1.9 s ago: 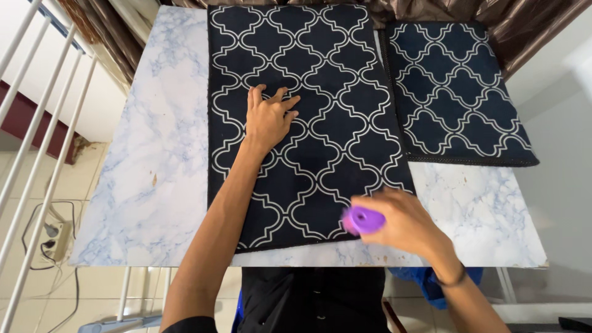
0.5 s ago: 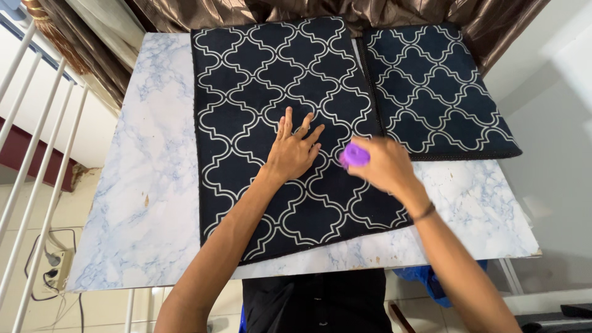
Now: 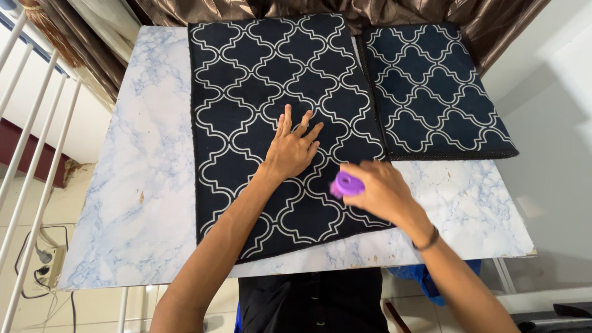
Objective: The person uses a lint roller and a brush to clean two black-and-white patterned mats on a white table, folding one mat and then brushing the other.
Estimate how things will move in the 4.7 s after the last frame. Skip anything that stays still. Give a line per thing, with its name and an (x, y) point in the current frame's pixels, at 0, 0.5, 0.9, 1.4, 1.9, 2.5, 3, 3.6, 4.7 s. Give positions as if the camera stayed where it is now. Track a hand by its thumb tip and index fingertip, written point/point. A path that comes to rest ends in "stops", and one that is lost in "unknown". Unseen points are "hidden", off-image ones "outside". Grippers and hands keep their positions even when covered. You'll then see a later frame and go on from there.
purple scrub brush: (349, 184) (347, 184) (334, 208) (339, 178) (310, 179) (369, 138) (357, 146) (304, 172) (377, 163)
left hand: (318, 144)/(320, 123) (319, 144)/(323, 123) (316, 142)/(321, 125) (305, 138)/(314, 130) (299, 136)/(311, 127) (296, 131)/(306, 124) (293, 131)/(304, 124) (292, 131)/(304, 125) (304, 144)/(306, 124)
right hand: (342, 199)/(340, 171) (339, 200)/(338, 173) (330, 221)/(323, 191) (333, 191)/(328, 165) (308, 187)/(311, 159) (360, 140)/(371, 131) (353, 150)/(356, 140) (298, 184)/(297, 165) (372, 171)/(373, 153)

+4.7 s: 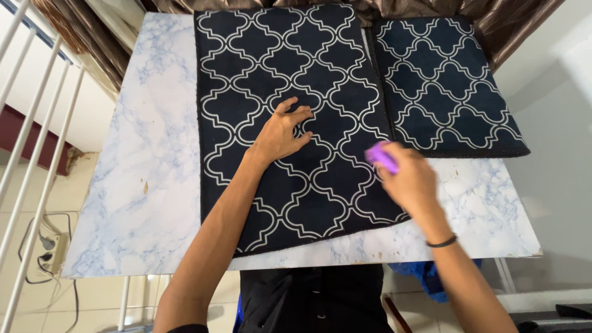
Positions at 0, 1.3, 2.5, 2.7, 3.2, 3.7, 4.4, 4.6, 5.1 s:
purple scrub brush: (382, 157) (355, 184) (323, 143) (320, 116) (332, 201) (294, 116) (309, 177) (299, 148) (293, 128)
left hand: (309, 136)/(311, 116) (310, 131)/(316, 115) (290, 121)/(303, 97) (286, 118)/(297, 93) (282, 117)/(292, 95) (276, 115)/(280, 97) (279, 113)/(281, 97) (274, 111)/(279, 97) (274, 113)/(280, 99)
right hand: (377, 165)/(379, 146) (350, 197)/(350, 172) (327, 153)/(317, 123) (322, 127)/(316, 98) (319, 211)/(337, 192) (286, 127)/(304, 113) (298, 188)/(316, 171) (289, 159)/(307, 139) (285, 138)/(302, 125)

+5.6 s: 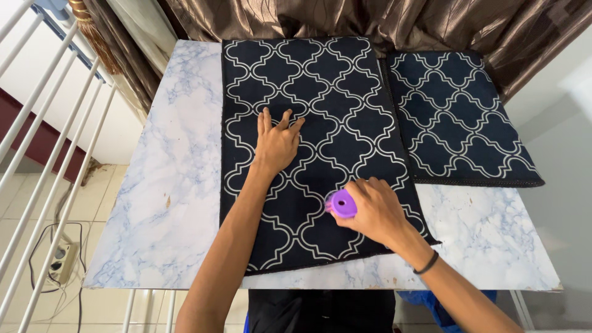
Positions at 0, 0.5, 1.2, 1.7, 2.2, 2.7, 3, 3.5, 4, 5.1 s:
purple scrub brush: (343, 203) (332, 134) (352, 162) (347, 128) (375, 188) (371, 130) (372, 152) (390, 222) (388, 222) (360, 189)
left hand: (296, 133)/(301, 118) (295, 139)/(305, 118) (307, 141)/(310, 119) (315, 145)/(314, 121) (315, 143)/(317, 122) (326, 152)/(324, 125) (336, 156)/(335, 134) (336, 156)/(334, 130) (336, 157)/(335, 131) (292, 137)/(287, 116)
right hand: (333, 213)/(349, 196) (323, 148)/(339, 128) (341, 171)/(362, 160) (338, 135)/(357, 124) (365, 196)/(380, 182) (362, 139)/(380, 130) (360, 159)/(382, 152) (376, 228)/(396, 219) (379, 234)/(395, 222) (349, 197)/(369, 186)

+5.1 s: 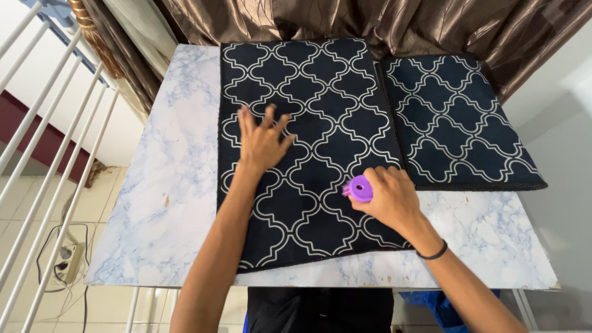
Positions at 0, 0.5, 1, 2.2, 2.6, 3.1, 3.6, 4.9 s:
purple scrub brush: (361, 189) (348, 174) (280, 136) (270, 149) (279, 202) (246, 152) (250, 182) (246, 142)
left hand: (294, 138)/(289, 117) (265, 134)/(267, 119) (264, 136)/(265, 121) (247, 136)/(249, 122) (249, 136)/(243, 121) (240, 136)/(240, 121) stops
right hand: (350, 197)/(370, 186) (339, 186)/(354, 164) (273, 150)/(286, 122) (269, 162)/(270, 133) (279, 217)/(275, 185) (249, 164)/(248, 137) (253, 194)/(247, 168) (245, 152)/(246, 127)

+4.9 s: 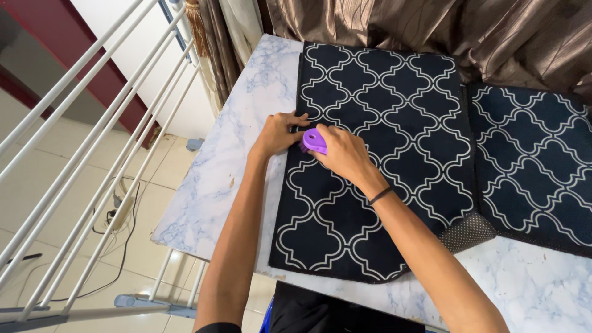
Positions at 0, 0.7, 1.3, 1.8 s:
purple scrub brush: (314, 142) (299, 232) (313, 177) (301, 195)
right hand: (310, 151)/(318, 128) (302, 246)/(298, 211) (309, 190)/(315, 166) (303, 206)/(305, 184)

